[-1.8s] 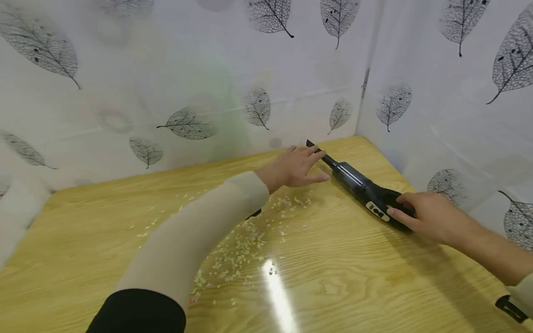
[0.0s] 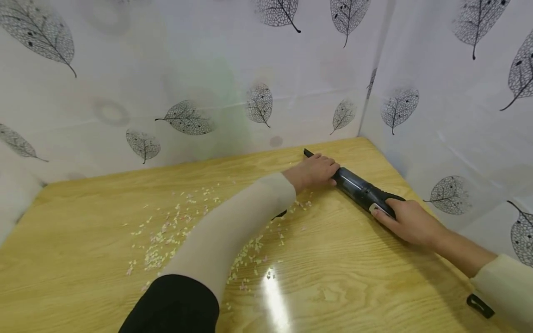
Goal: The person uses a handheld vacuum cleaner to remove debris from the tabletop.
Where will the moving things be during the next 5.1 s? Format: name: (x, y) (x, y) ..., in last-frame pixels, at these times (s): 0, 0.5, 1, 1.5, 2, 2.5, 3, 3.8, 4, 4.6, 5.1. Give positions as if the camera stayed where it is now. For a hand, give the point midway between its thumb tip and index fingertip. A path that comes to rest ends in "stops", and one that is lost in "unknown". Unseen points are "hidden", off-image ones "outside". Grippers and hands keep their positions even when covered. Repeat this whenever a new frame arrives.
black handheld vacuum cleaner: (363, 192) (367, 190) (385, 194) (402, 203) (413, 213) (420, 220) (422, 220) (421, 221) (417, 219) (408, 216) (404, 215)
left hand: (337, 176) (339, 176) (349, 179) (355, 190) (365, 204) (355, 208) (360, 212) (363, 213) (362, 211) (357, 209) (355, 207)
right hand: (378, 214) (387, 213) (411, 218) (430, 224) (443, 232) (451, 236) (465, 234) (460, 237) (454, 236) (444, 231) (439, 230)

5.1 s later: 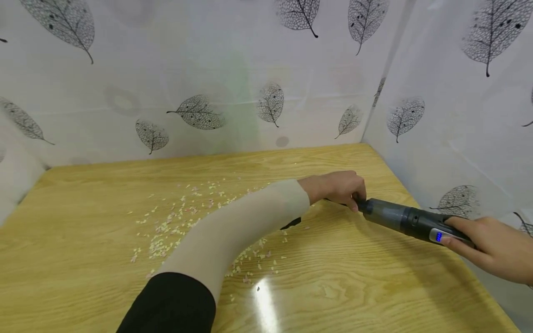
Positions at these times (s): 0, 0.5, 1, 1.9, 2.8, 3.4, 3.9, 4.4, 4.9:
black handheld vacuum cleaner: (407, 220) (407, 220) (408, 223) (403, 224) (400, 220) (399, 215) (391, 212) (383, 209) (380, 209)
left hand: (359, 210) (358, 211) (357, 214) (351, 216) (350, 213) (352, 207) (334, 192) (326, 192) (321, 195)
right hand: (440, 236) (441, 236) (441, 238) (437, 239) (433, 235) (433, 232) (423, 228) (416, 226) (414, 226)

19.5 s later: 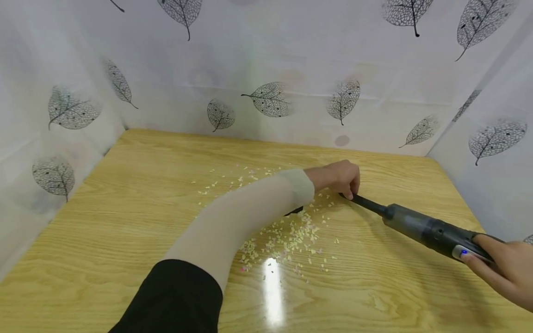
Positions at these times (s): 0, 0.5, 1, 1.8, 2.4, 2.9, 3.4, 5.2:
black handheld vacuum cleaner: (430, 232) (423, 228) (416, 224) (428, 223) (432, 209) (424, 205) (421, 218) (445, 236)
left hand: (354, 197) (350, 195) (345, 192) (356, 183) (379, 170) (373, 167) (348, 181) (341, 206)
right hand: (468, 252) (460, 247) (453, 246) (466, 243) (466, 232) (460, 229) (459, 240) (479, 254)

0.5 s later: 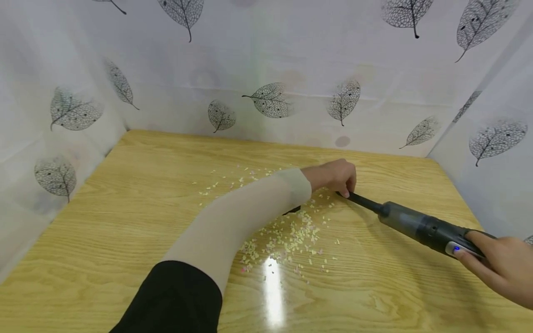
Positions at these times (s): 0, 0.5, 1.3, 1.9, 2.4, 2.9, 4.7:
black handheld vacuum cleaner: (423, 228) (416, 224) (428, 224) (432, 209) (424, 206) (421, 219) (445, 237)
left hand: (351, 196) (346, 192) (356, 184) (379, 171) (373, 168) (349, 182) (341, 206)
right hand: (460, 248) (454, 247) (467, 244) (466, 233) (461, 229) (459, 241) (479, 255)

